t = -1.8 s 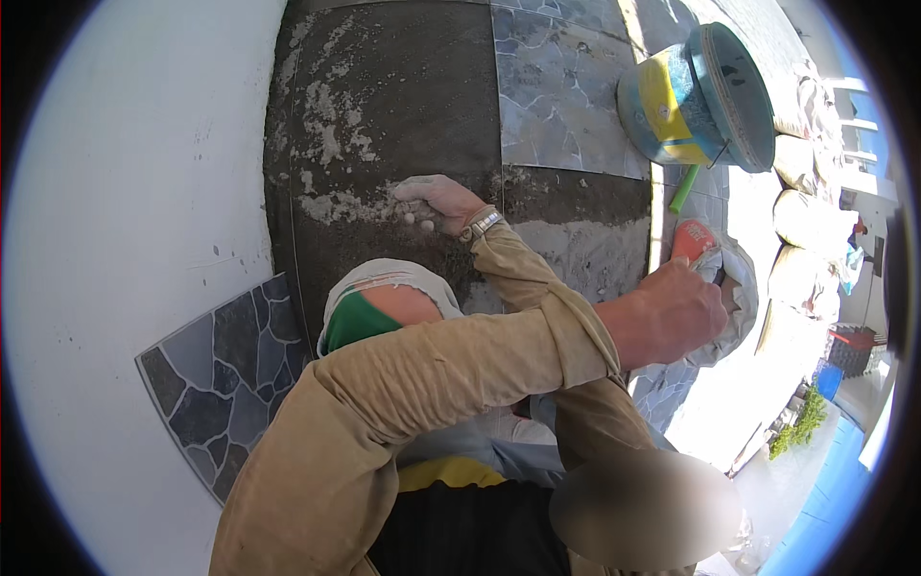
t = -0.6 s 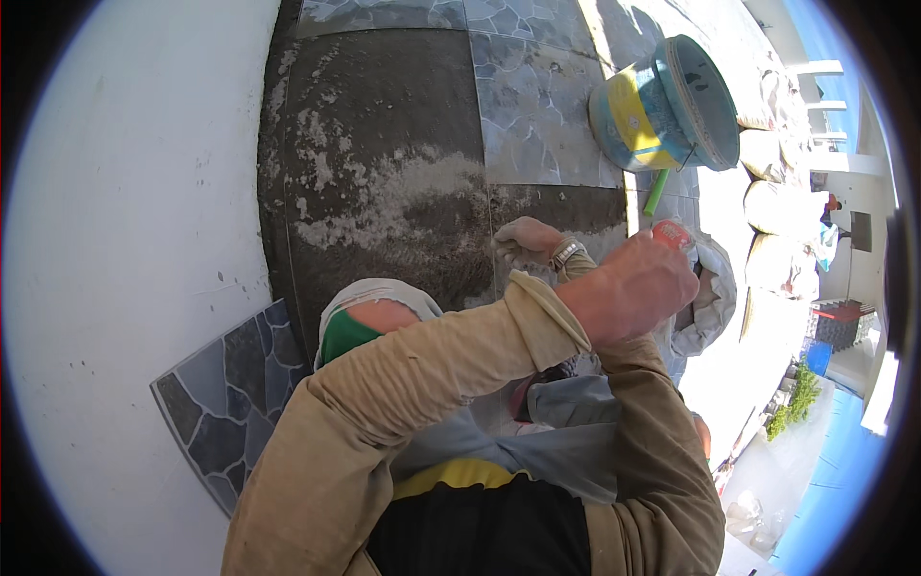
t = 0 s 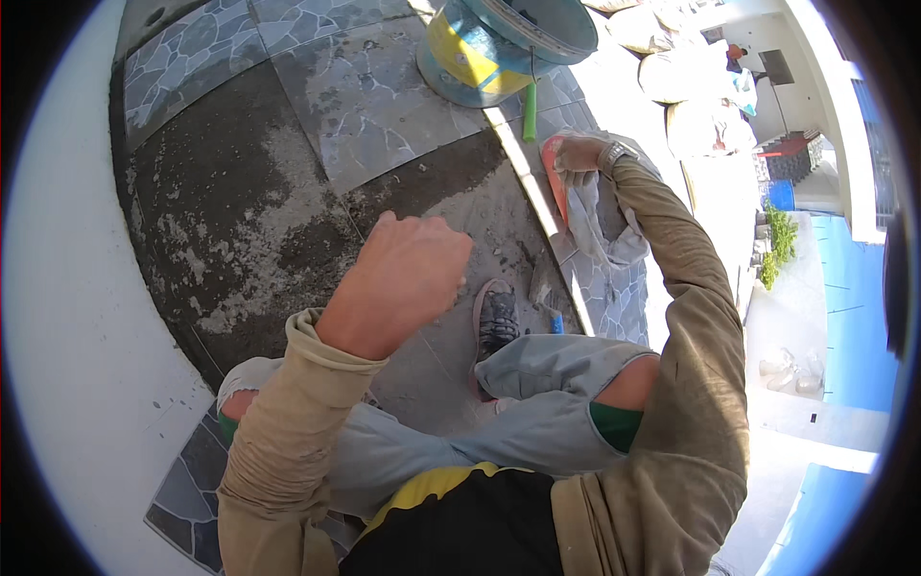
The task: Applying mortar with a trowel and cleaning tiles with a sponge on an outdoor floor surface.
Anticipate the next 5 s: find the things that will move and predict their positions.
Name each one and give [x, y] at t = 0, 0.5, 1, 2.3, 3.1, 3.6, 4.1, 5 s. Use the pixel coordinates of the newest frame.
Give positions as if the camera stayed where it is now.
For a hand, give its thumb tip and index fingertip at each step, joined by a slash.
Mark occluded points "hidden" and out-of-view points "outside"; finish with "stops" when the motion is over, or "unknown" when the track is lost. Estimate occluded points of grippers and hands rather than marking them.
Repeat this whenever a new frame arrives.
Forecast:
handful of grey cement powder: hidden hidden [597, 216] [318, 180] [307, 176] [240, 200] hidden hidden
left hand: [453, 281]/[450, 259] [446, 267]/[442, 244] [440, 277]/[437, 256] [502, 213]/[501, 203] [508, 209]/[507, 193] [513, 214]/[515, 195] [443, 229]/[428, 216] [434, 249]/[440, 223]
right hand: [558, 173]/[563, 178] [568, 194]/[568, 197] [602, 194]/[594, 197] [307, 151]/[305, 157] [294, 166]/[289, 175] [229, 211]/[227, 198] [588, 172]/[591, 183] [531, 228]/[532, 226]

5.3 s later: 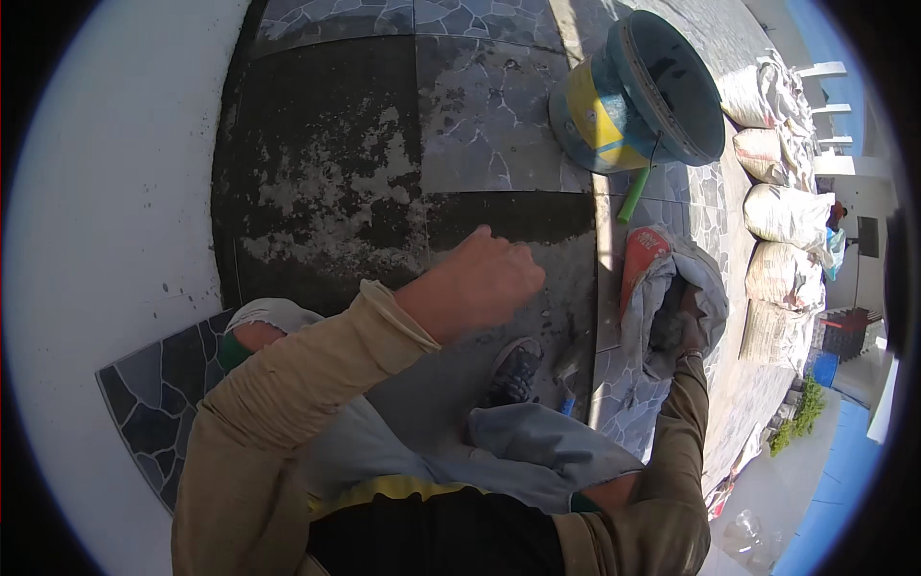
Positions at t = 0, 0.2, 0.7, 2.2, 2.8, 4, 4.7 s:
handful of grey cement powder: [679, 328] [704, 320] [388, 180] hidden hidden [637, 280] [421, 115]
left hand: [535, 295]/[540, 288] [537, 317]/[539, 311] [561, 243]/[563, 229] [484, 233]/[492, 221] [480, 275]/[480, 269] [524, 331]/[522, 328] [520, 344]/[525, 333]
right hand: [710, 324]/[705, 328] [710, 301]/[708, 307] [361, 180]/[359, 178] [444, 165]/[447, 177] [632, 223]/[636, 235] [629, 264]/[626, 273] [415, 115]/[415, 117]

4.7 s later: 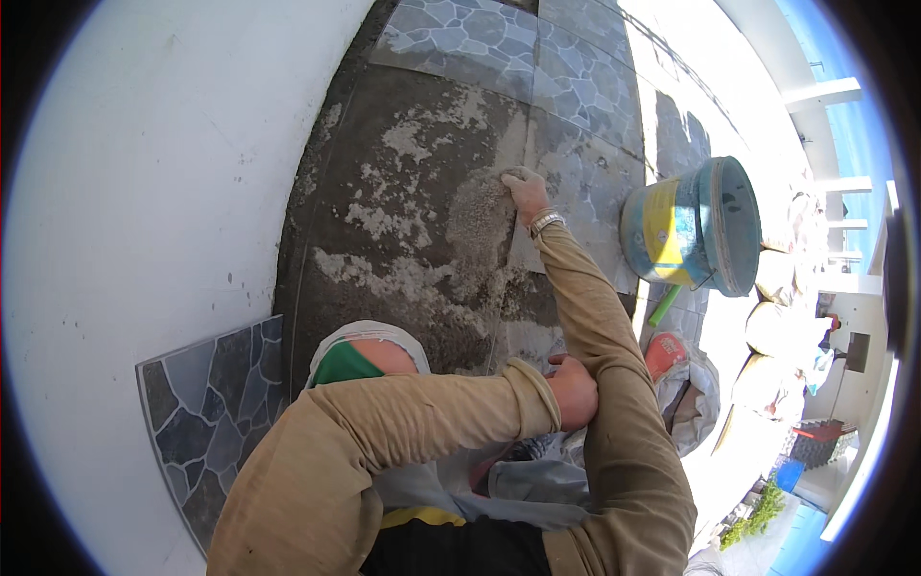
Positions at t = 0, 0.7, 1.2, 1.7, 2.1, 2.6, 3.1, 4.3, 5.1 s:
handful of grey cement powder: [504, 187] [481, 179] [543, 141] [601, 253] [631, 333] [651, 408] [577, 287] [384, 150] [397, 97]
left hand: [559, 414]/[560, 405] [543, 421]/[551, 407] [547, 419]/[573, 400] [538, 421]/[532, 414] [549, 408]/[552, 397] [545, 408]/[542, 404] [654, 377]/[662, 366] [612, 223]/[624, 210] [647, 267]/[661, 254]
right hand: [499, 186]/[496, 186] [478, 157]/[471, 155] [545, 124]/[540, 124] [645, 352]/[649, 360] [656, 396]/[657, 397] [659, 397]/[657, 400] [560, 265]/[558, 278] [408, 134]/[405, 136] [404, 97]/[396, 99]

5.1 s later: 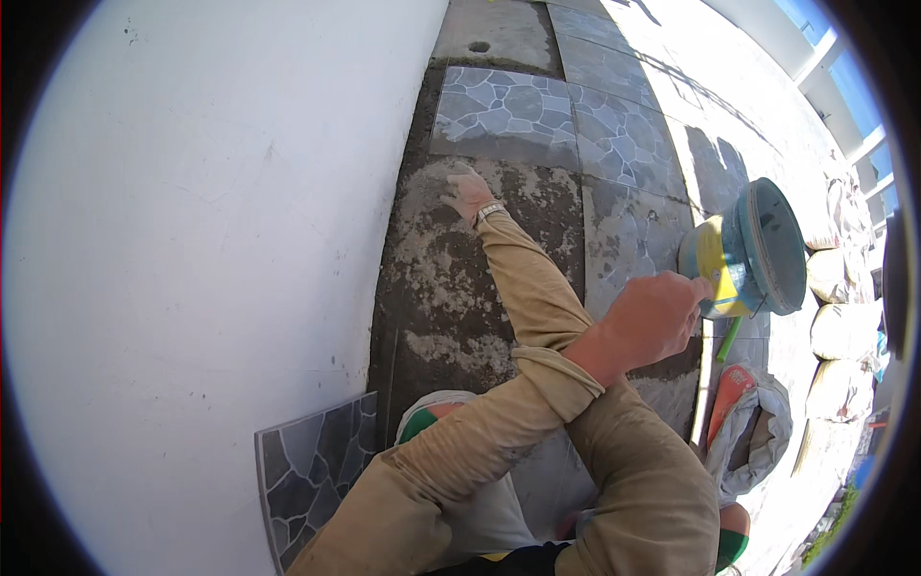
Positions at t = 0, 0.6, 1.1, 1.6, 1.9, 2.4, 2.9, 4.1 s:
handful of grey cement powder: [453, 187] hidden hidden [739, 438] [747, 420] [460, 271] [444, 229] [564, 204]
left hand: [691, 309]/[702, 294] [623, 403]/[626, 385] [632, 404]/[636, 387] [622, 413]/[618, 400] [682, 422]/[681, 416] [695, 364]/[701, 354] [694, 329]/[702, 318] [692, 344]/[697, 333]
right hand: [460, 187]/[453, 190] [704, 381]/[706, 383] [742, 412]/[748, 417] [747, 425]/[741, 425] [746, 401]/[744, 412] [446, 253]/[446, 260] [455, 217]/[451, 223] [550, 200]/[542, 203]

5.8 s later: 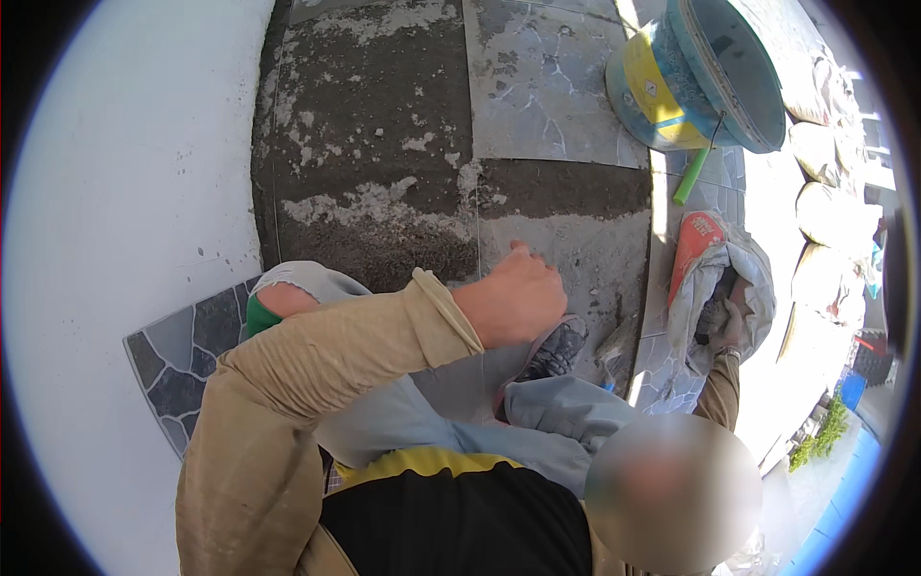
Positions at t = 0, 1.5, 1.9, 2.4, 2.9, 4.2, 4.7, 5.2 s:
handful of grey cement powder: [718, 317] [564, 52] [594, 7] [505, 84] hidden [498, 131] [457, 67] [431, 37]
left hand: [549, 313]/[554, 301] [588, 364]/[597, 339] [602, 361]/[612, 338] [577, 355]/[593, 339] [560, 363]/[569, 346] [590, 377]/[593, 351] [583, 378]/[597, 358] [584, 324]/[602, 311]
right hand: [747, 317]/[742, 319] [545, 68]/[542, 67] [569, 30]/[562, 21] [513, 102]/[509, 89] [760, 326]/[758, 333] [499, 117]/[498, 121] [430, 62]/[425, 66] [410, 51]/[411, 48]

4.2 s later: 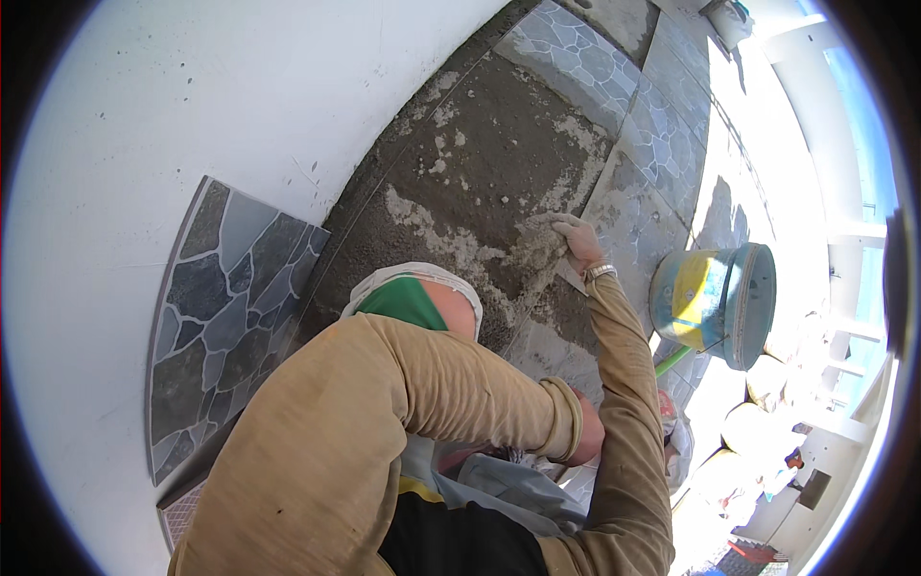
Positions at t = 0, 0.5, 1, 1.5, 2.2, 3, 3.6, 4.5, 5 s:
handful of grey cement powder: [547, 240] [552, 174] [553, 138] [609, 309] [629, 469] [475, 157] [496, 147] [613, 207] hidden
left hand: [550, 451]/[549, 433] [529, 452]/[540, 440] [534, 412]/[549, 407] [575, 408]/[573, 398] [563, 401]/[568, 395] [552, 458]/[555, 447] [536, 464]/[546, 460] [526, 454]/[538, 447] [507, 444]/[513, 443]
right hand: [555, 232]/[551, 234] [537, 154]/[529, 152] [532, 135]/[530, 130] [648, 450]/[648, 454] [635, 455]/[633, 460] [469, 152]/[469, 154] [496, 131]/[491, 132] [607, 200]/[611, 191] [623, 309]/[620, 302]

